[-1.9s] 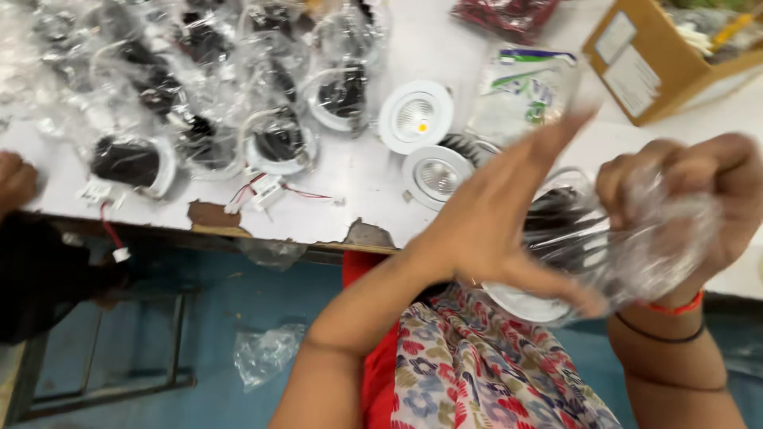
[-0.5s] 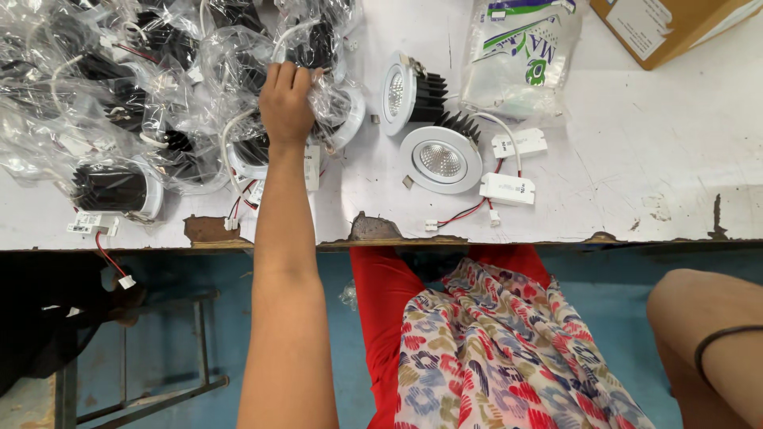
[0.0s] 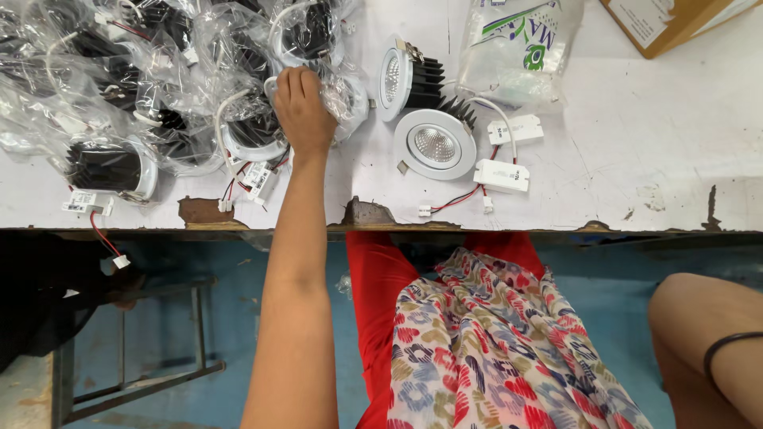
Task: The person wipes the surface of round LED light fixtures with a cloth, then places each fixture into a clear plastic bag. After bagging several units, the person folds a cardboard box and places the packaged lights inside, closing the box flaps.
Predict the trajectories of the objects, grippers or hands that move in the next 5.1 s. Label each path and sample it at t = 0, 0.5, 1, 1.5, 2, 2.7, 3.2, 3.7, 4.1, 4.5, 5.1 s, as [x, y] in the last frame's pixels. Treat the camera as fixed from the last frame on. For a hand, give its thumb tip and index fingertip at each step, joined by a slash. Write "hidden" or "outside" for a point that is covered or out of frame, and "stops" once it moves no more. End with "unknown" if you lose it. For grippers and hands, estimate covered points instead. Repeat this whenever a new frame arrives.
clear plastic bag: hidden hidden hidden hidden hidden [564, 221] [534, 200] [512, 247] [547, 216] [495, 223] [455, 270]
printed packet of plastic bags: [519, 48] [519, 48] [519, 48] [533, 27] stops
left hand: [315, 98]/[315, 81] [399, 163]/[363, 127] [446, 146]/[401, 99] [468, 124]/[444, 108] [556, 116]/[549, 96] [463, 168]/[469, 151] [390, 216]/[434, 152] [511, 248]/[504, 206] [453, 207]/[457, 199] [463, 218]/[464, 214] [478, 253]/[448, 256]

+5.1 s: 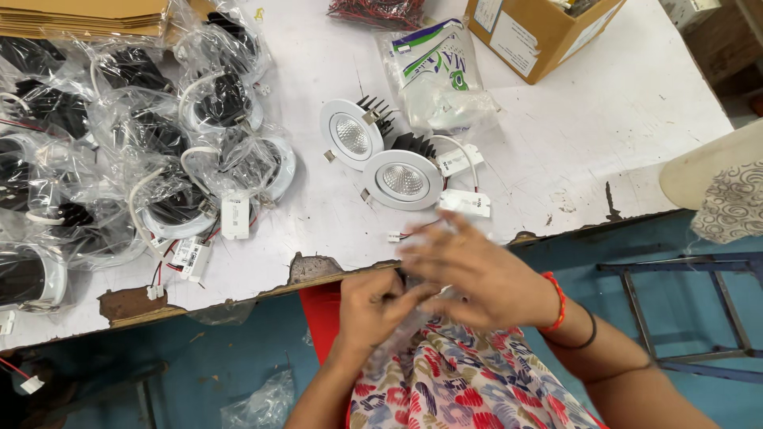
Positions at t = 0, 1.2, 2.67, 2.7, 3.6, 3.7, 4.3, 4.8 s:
clear plastic bag: [408, 312] [418, 334] [440, 313] [440, 314] [395, 334] [414, 323] [444, 335] [437, 289]
left hand: [427, 289]/[399, 297] [400, 314]/[401, 305] [395, 300]/[391, 293] [392, 301]/[387, 297] [345, 296]/[340, 297] [350, 299]/[344, 301] [392, 369]/[408, 348] [371, 262]/[384, 253]
right hand: [431, 301]/[416, 259] [419, 323]/[429, 316] [435, 266]/[444, 272] [435, 260]/[444, 266] [484, 381]/[470, 349] [473, 350]/[465, 313] [500, 254]/[486, 249] [469, 229]/[460, 228]

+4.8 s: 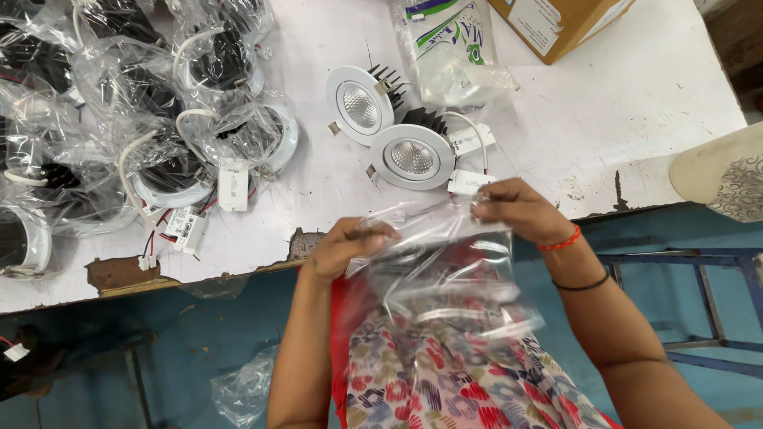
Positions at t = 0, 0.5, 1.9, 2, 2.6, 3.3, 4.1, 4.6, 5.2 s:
round white LED downlight: [412, 154] [412, 154] [391, 185] [390, 183] [400, 207] [440, 302] [368, 258] [251, 215] [257, 209]
clear plastic bag: [441, 272] [413, 197] [399, 204] [399, 203] [409, 221] [445, 266] [360, 247] [249, 219] [255, 211]
left hand: [375, 241]/[388, 233] [364, 176]/[364, 161] [343, 164]/[356, 161] [345, 168]/[357, 163] [359, 173]/[365, 177] [391, 271]/[345, 267] [383, 262]/[338, 164] [240, 200]/[222, 187] [233, 189]/[232, 183]
right hand: [477, 212]/[468, 210] [458, 157]/[462, 154] [427, 157]/[426, 156] [427, 153]/[426, 153] [421, 153]/[420, 163] [615, 209]/[559, 194] [324, 213]/[319, 215] [430, 155]/[423, 144] [445, 105]/[444, 80]

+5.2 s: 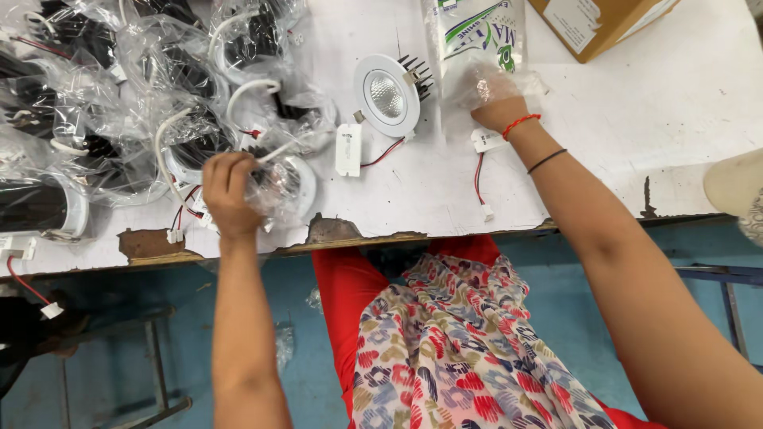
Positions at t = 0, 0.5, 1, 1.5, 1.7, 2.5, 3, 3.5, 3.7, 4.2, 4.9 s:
round white LED downlight: [390, 93] [390, 93] [390, 93] [390, 93] [390, 93] [390, 93] [390, 93] [387, 94] [408, 123] [438, 158] [438, 158]
clear plastic bag: hidden hidden [503, 75] [531, 201] [510, 177] [401, 239] [424, 239] [424, 253] [435, 263] [440, 291] [441, 290]
left hand: [255, 170]/[255, 164] [403, 202]/[387, 183] [497, 119]/[501, 100] [492, 144]/[488, 105] [453, 197]/[452, 154] [449, 250]/[442, 210] [365, 241]/[365, 233] [399, 258]/[398, 247] [392, 273]/[397, 261] [450, 273]/[423, 268] [441, 272]/[407, 291]
right hand: [469, 99]/[470, 74] [487, 80]/[478, 75] [491, 74]/[484, 60] [618, 175]/[612, 173] [583, 162]/[579, 152] [456, 218]/[463, 213] [468, 185]/[477, 184] [398, 113]/[414, 106] [422, 144]/[437, 131] [445, 277]/[437, 245] [450, 267]/[451, 262]

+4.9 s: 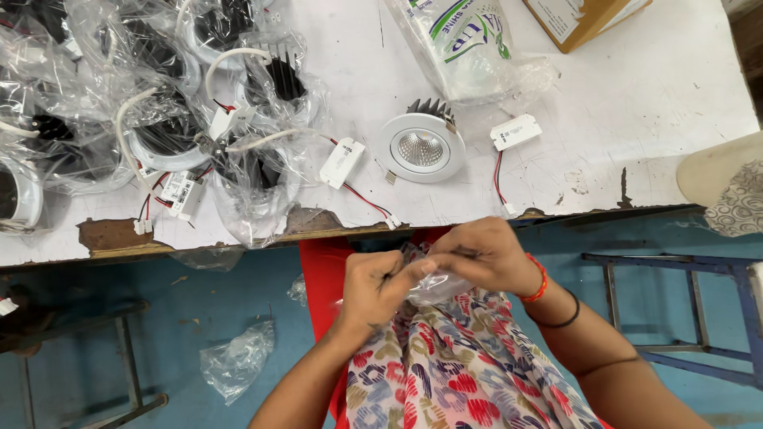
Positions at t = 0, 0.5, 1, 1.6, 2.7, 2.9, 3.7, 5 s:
clear plastic bag: [427, 284] [429, 291] [390, 283] [379, 287] [394, 279] [404, 280] [394, 288] [442, 231]
left hand: [427, 265]/[391, 286] [434, 284]/[395, 295] [395, 261]/[382, 267] [376, 246]/[379, 246] [337, 220]/[357, 223] [360, 209]/[383, 222] [388, 263]/[393, 265] [389, 195]/[386, 188]
right hand: [436, 260]/[437, 254] [429, 268]/[435, 258] [418, 256]/[426, 221] [418, 296]/[410, 283] [449, 283]/[430, 263] [464, 266]/[451, 261] [482, 173]/[416, 193] [453, 188]/[454, 177]

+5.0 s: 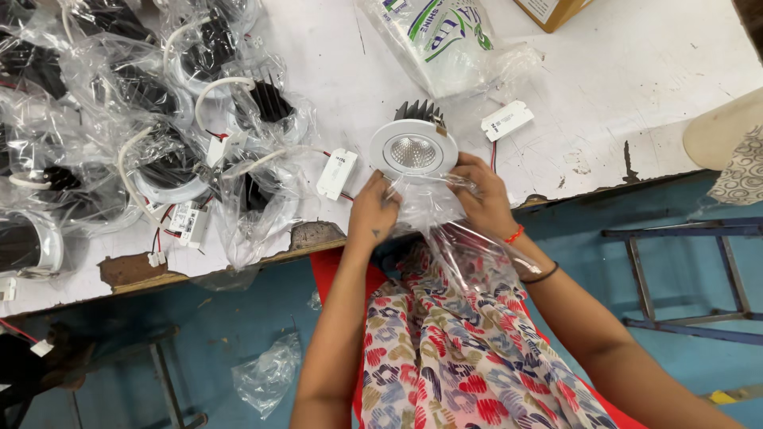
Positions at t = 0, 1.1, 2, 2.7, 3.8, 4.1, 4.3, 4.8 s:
round white LED downlight: [414, 148] [413, 162] [450, 212] [416, 241] [343, 90] [341, 81] [349, 73] [332, 47]
clear plastic bag: [447, 229] [426, 206] [455, 217] [427, 218] [346, 83] [344, 72] [352, 64] [338, 42]
printed packet of plastic bags: [439, 38] [439, 38] [439, 38] [439, 38] [439, 38] [439, 38] [439, 38] outside
left hand: [391, 199]/[388, 192] [371, 146]/[374, 142] [406, 198]/[395, 182] [505, 137]/[455, 126] [324, 59]/[328, 50] [321, 35]/[322, 32] [334, 27]/[334, 27] [345, 78]/[321, 14]
right hand: [453, 185]/[452, 174] [460, 113]/[456, 114] [523, 142]/[520, 142] [420, 137]/[413, 126] [442, 155]/[449, 152] [438, 160]/[444, 159] [441, 157]/[451, 150] [424, 96]/[434, 61]

